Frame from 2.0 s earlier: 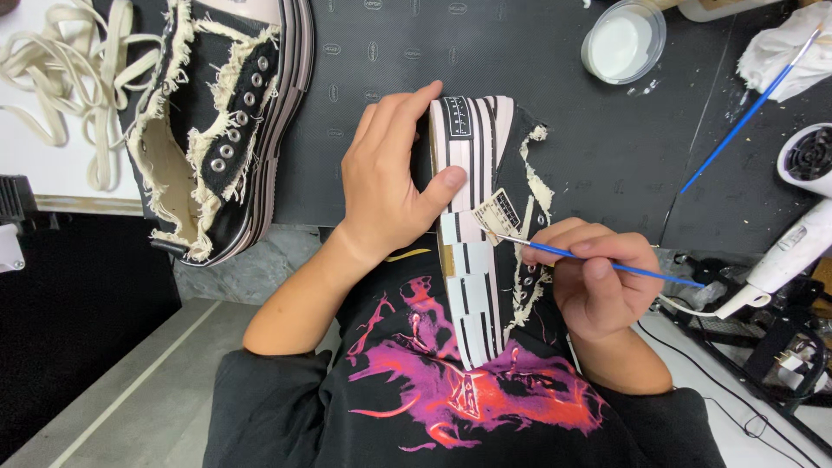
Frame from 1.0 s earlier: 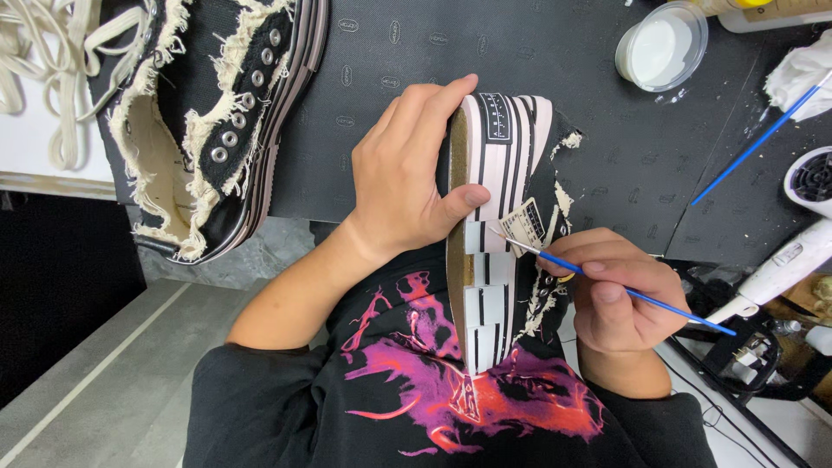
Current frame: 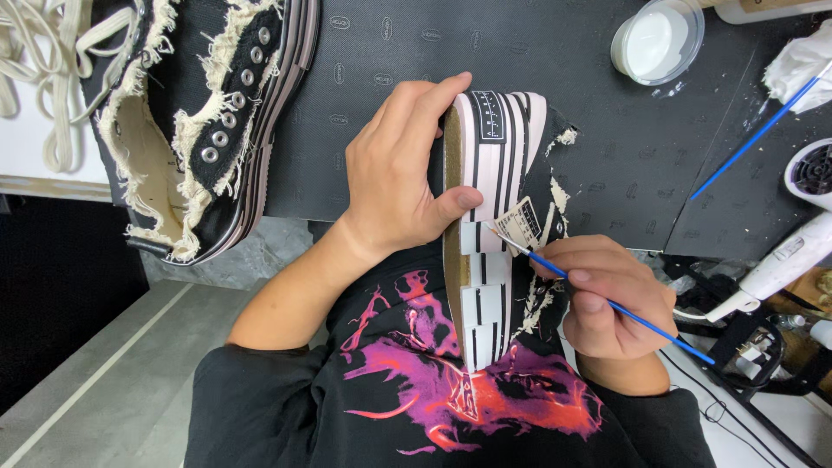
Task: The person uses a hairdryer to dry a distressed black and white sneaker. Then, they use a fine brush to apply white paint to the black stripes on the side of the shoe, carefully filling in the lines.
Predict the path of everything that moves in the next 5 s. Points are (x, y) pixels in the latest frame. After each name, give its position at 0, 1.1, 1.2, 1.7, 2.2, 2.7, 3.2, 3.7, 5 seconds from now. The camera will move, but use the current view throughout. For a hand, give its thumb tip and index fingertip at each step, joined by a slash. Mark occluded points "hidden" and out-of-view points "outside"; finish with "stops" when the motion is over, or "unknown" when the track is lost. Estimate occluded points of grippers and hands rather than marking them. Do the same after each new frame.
fine blue paintbrush: (599, 295) (586, 323) (584, 323) (581, 328) (571, 334) (584, 333) (593, 334) (583, 341) (589, 344)
right hand: (584, 288)/(577, 271) (556, 310)/(570, 290) (557, 310)/(572, 292) (551, 313)/(565, 295) (544, 315)/(557, 302) (555, 315)/(569, 298) (565, 326)/(576, 302) (555, 336)/(561, 310) (561, 338)/(566, 317)

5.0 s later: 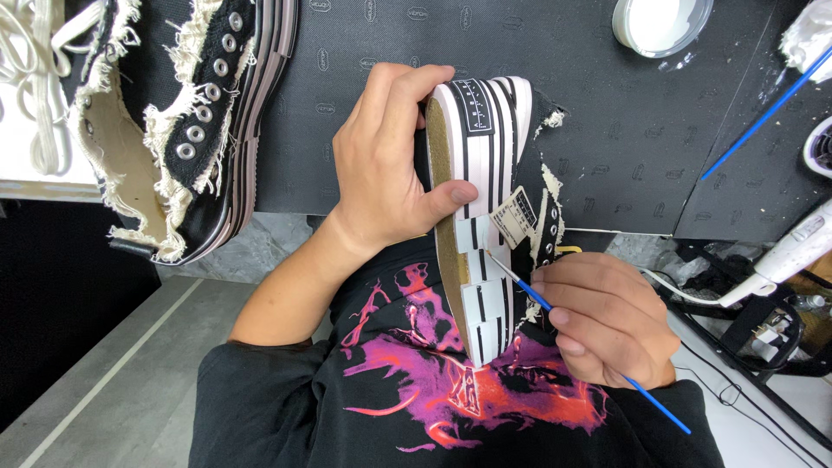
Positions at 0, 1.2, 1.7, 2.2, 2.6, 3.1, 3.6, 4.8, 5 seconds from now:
distressed black and white sneaker: (493, 222) (497, 227) (509, 243) (513, 246) (512, 250) (507, 253) (503, 259) (498, 246) (499, 244)
fine blue paintbrush: (586, 339) (704, 328) (788, 94) (805, 64) (809, 64) (812, 67) (821, 78) (703, 265) (641, 310)
left hand: (482, 191)/(438, 80) (482, 190)/(440, 83) (493, 185)/(453, 66) (497, 186)/(456, 66) (498, 181)/(457, 64) (495, 182)/(452, 62) (491, 183)/(451, 66) (477, 183)/(441, 76) (478, 185)/(443, 76)
right hand: (557, 333)/(563, 311) (691, 310)/(689, 289) (792, 32)/(773, 30) outside/(784, 2) outside/(788, 1) (823, 15)/(791, 19) outside/(812, 16) (729, 261)/(700, 243) (642, 316)/(620, 286)

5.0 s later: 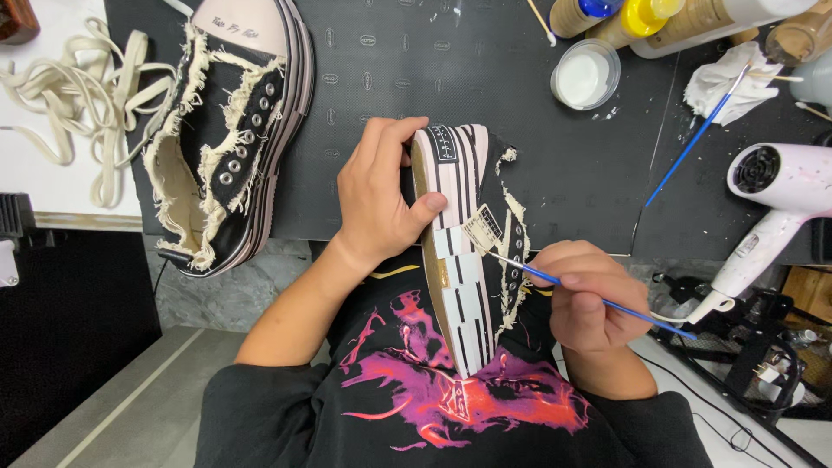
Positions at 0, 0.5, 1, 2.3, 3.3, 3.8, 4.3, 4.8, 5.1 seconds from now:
fine blue paintbrush: (588, 295) (565, 302) (559, 303) (555, 301) (546, 306) (549, 310) (564, 297) (567, 287) (568, 286)
right hand: (588, 299)/(571, 278) (553, 303)/(542, 277) (550, 305)/(540, 284) (542, 293)/(537, 277) (532, 300)/(530, 282) (534, 304)/(531, 288) (558, 299)/(541, 281) (563, 285)/(544, 274) (561, 285)/(544, 273)

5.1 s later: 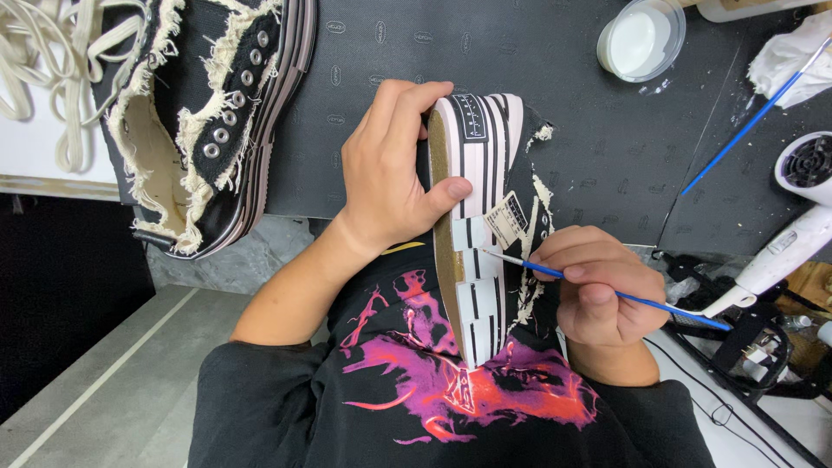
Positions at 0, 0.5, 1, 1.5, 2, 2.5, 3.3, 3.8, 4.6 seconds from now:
distressed black and white sneaker: (489, 230) (488, 230) (489, 229) (489, 228) (487, 230) (491, 240) (501, 255) (473, 248) (485, 220)
fine blue paintbrush: (605, 289) (604, 289) (611, 287) (615, 288) (610, 293) (614, 296) (647, 286) (631, 285) (604, 276)
left hand: (475, 184)/(440, 94) (475, 184)/(440, 94) (476, 182)/(439, 94) (474, 183)/(439, 94) (473, 184)/(438, 94) (474, 186)/(441, 92) (481, 169)/(453, 80) (436, 129)/(449, 83) (427, 99)/(451, 73)
right hand: (599, 289)/(576, 271) (598, 288)/(574, 271) (607, 285)/(581, 267) (611, 290)/(585, 270) (607, 294)/(579, 273) (608, 294)/(585, 275) (651, 286)/(621, 267) (653, 293)/(623, 272) (627, 291)/(608, 267)

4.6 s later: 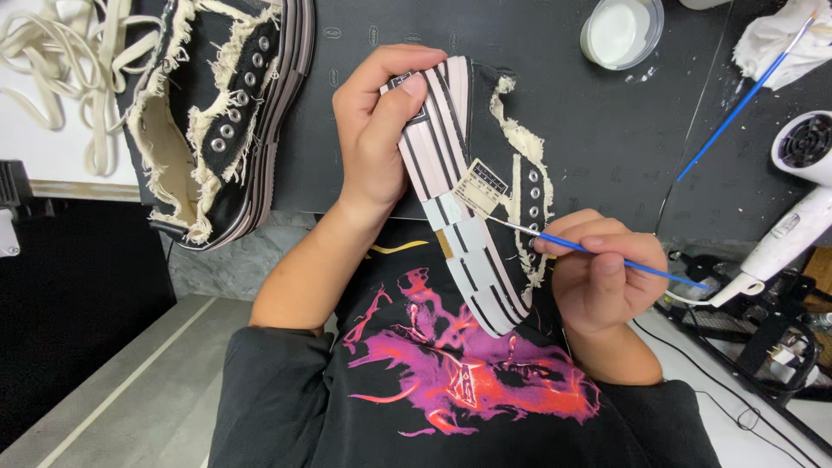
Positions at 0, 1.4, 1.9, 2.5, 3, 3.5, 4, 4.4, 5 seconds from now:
distressed black and white sneaker: (473, 202) hidden (474, 163) (462, 152) (465, 155) (467, 161) (485, 172) (491, 172) (492, 185)
fine blue paintbrush: (588, 251) (677, 271) (620, 181) (582, 192) (586, 190) (600, 204) (654, 197) outside (807, 85)
right hand: (609, 263)/(591, 243) (700, 287)/(672, 260) (618, 179)/(594, 175) (566, 199)/(558, 187) (575, 191)/(565, 182) (595, 204)/(579, 190) (667, 196)/(644, 182) outside (810, 52)/(780, 59)

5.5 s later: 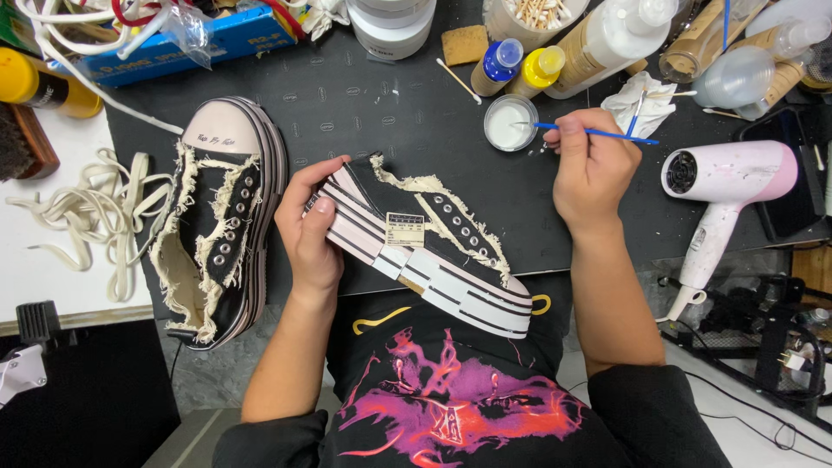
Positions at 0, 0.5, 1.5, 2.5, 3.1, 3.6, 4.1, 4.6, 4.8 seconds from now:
distressed black and white sneaker: (419, 247) (403, 246) (382, 246) stops
fine blue paintbrush: (584, 131) (573, 187) (480, 291) (484, 288) (477, 293) stops
left hand: (326, 201)/(340, 163) (322, 207)/(333, 169) (328, 223)/(329, 186) stops
right hand: (568, 106)/(561, 117) (581, 167)/(565, 177) (454, 290)/(476, 277) (460, 286)/(485, 278) (450, 292)/(471, 280) (442, 297)/(457, 283) stops

